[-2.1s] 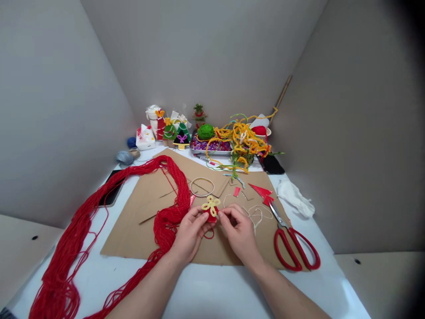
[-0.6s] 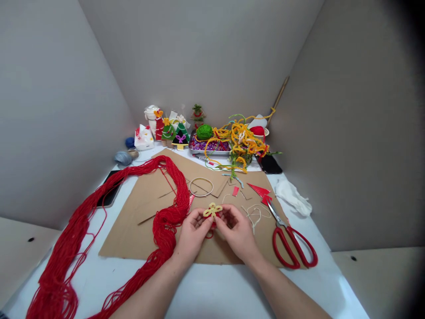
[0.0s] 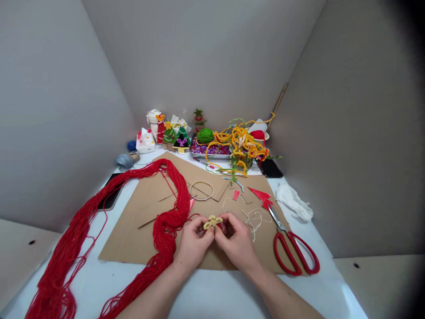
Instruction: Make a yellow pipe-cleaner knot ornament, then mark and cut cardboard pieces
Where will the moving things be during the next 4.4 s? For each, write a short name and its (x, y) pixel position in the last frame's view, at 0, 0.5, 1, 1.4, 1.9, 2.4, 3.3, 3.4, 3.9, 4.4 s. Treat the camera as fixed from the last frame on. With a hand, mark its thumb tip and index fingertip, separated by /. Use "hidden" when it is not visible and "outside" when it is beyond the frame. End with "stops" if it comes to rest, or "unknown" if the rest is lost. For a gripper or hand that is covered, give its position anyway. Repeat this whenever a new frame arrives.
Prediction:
yellow pipe-cleaner knot ornament: (212, 222) (214, 219) (184, 173) (170, 150) (162, 142) (163, 145) (171, 141) (172, 141) (177, 138) (166, 146)
left hand: (216, 228)/(214, 228) (217, 227)/(214, 216) (188, 177)/(187, 170) (172, 148)/(171, 147) (165, 139)/(164, 137) (165, 141)/(163, 140) unknown
right hand: (218, 228)/(217, 226) (218, 225)/(218, 222) (218, 227)/(216, 223) (214, 229)/(212, 229) (214, 228)/(212, 230) stops

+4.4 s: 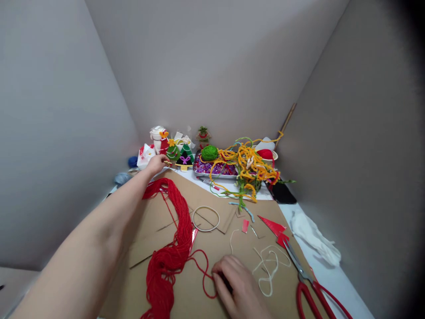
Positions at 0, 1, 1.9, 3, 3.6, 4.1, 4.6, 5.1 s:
yellow pipe-cleaner knot ornament: (168, 163) (164, 161) (164, 161) (181, 167) stops
left hand: (170, 162)/(169, 160) (165, 164)/(163, 159) (163, 161)/(160, 158) (182, 167)/(179, 164) (182, 153)/(183, 152) stops

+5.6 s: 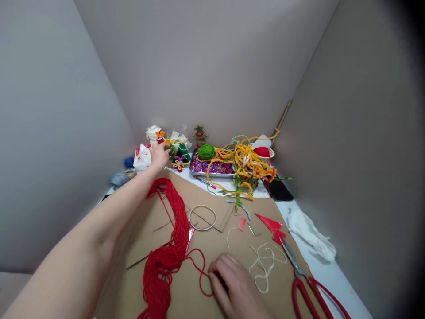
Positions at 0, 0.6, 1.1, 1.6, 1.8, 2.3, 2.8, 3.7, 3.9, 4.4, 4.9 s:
red yarn skein: (167, 257) (167, 257) (167, 257) (172, 256) (169, 257) (165, 258) (87, 272) (88, 270) (88, 268) (113, 251) (115, 244)
red paper triangle: (191, 234) (191, 234) (191, 234) (191, 234) (191, 234) (191, 234) (191, 234) (152, 281) (189, 280) (296, 256) hidden
narrow cardboard strip: (155, 241) (155, 241) (155, 241) (155, 241) (155, 241) (155, 241) (155, 241) (155, 241) (155, 241) (155, 241) (174, 221)
left hand: (169, 150)/(169, 148) (145, 217)/(147, 207) (172, 289)/(173, 266) (171, 293)/(172, 274) (158, 291)/(165, 268) (149, 289)/(148, 257) (61, 294)/(52, 283) (63, 283)/(55, 276) (62, 282)/(53, 276) (120, 260)/(121, 247) (168, 239)/(167, 233)
right hand: (216, 274)/(212, 280) (214, 275)/(213, 283) (214, 277)/(210, 282) (213, 276)/(211, 276) (213, 275)/(210, 273) (213, 280)/(211, 279) (215, 278)/(213, 281) (139, 305)/(147, 286) (185, 282)/(185, 286) (305, 249)/(296, 249) (297, 225)/(294, 214)

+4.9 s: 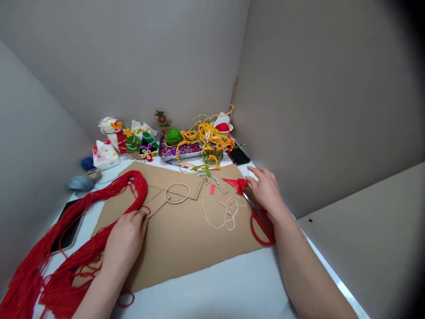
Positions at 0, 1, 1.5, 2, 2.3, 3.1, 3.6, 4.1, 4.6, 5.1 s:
cream string: (228, 212) (221, 188) (222, 187) (222, 187) (228, 182) (181, 231) (242, 247) (248, 214) (235, 208) (220, 224)
narrow cardboard strip: (151, 205) (152, 206) (173, 224) (172, 223) (171, 225) (153, 244) stops
thin pale ring: (177, 193) (173, 198) (193, 215) (195, 216) (195, 216) (195, 216) (195, 216) (195, 216) (196, 215) (194, 209)
left hand: (148, 220)/(147, 217) (143, 210)/(146, 206) (172, 223)/(175, 220) (174, 225)/(178, 221) (174, 226)/(179, 222) (186, 234)/(184, 219) (234, 267)/(242, 282) (239, 272)/(244, 283) (217, 234)/(222, 229) (188, 223)/(190, 226)
right hand: (249, 176)/(247, 169) (249, 171)/(243, 171) (246, 166)/(242, 169) (248, 171)/(245, 171) (241, 154)/(240, 155) (185, 221)/(185, 223) (290, 154)/(292, 155) (257, 130)/(257, 133) (229, 170)/(227, 172) (212, 193)/(206, 191)

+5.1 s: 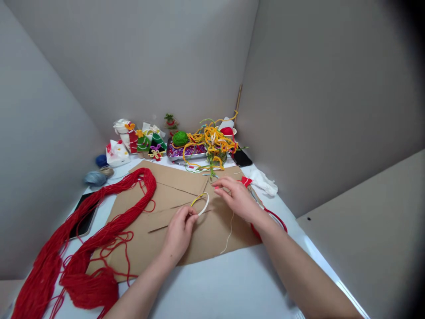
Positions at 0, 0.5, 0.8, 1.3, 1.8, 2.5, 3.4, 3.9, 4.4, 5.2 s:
narrow cardboard strip: (169, 218) (169, 218) (169, 218) (189, 207) (164, 220) (179, 230) (287, 177) (260, 185) stops
thin pale ring: (200, 205) (200, 203) (192, 171) (190, 168) stops
wide cardboard strip: (173, 179) (173, 179) (173, 179) (173, 179) (173, 179) (173, 179) (173, 179) (173, 179) (173, 178) (187, 177)
left hand: (195, 216)/(197, 219) (189, 212)/(191, 216) (189, 174)/(191, 176) (179, 208)/(180, 203) (172, 222)/(170, 206) (154, 211)/(162, 206) (161, 214)/(166, 212) (166, 216)/(170, 215) (163, 215)/(165, 212) (156, 212)/(152, 205)
right hand: (218, 189)/(212, 187) (218, 190)/(215, 187) (214, 198)/(210, 197) (204, 213)/(201, 202) (206, 206)/(212, 202) (226, 228)/(233, 224) (309, 203)/(321, 204) (274, 192)/(284, 187) (189, 195)/(194, 179) (212, 193)/(216, 198)

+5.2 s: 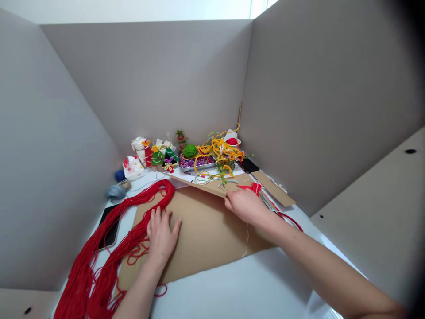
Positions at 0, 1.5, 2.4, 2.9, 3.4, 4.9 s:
wide cardboard strip: (203, 185) (201, 240) (203, 238) (207, 238) (207, 240) (207, 248)
left hand: (177, 219)/(171, 213) (188, 227)/(191, 217) (191, 230)/(193, 214) (193, 242)/(199, 222) (197, 234)/(195, 213) (162, 233)/(164, 216)
right hand: (228, 198)/(233, 202) (224, 211)/(226, 220) (223, 215)/(220, 216) (218, 229)/(212, 218) (215, 232)/(210, 219) (217, 234)/(213, 224)

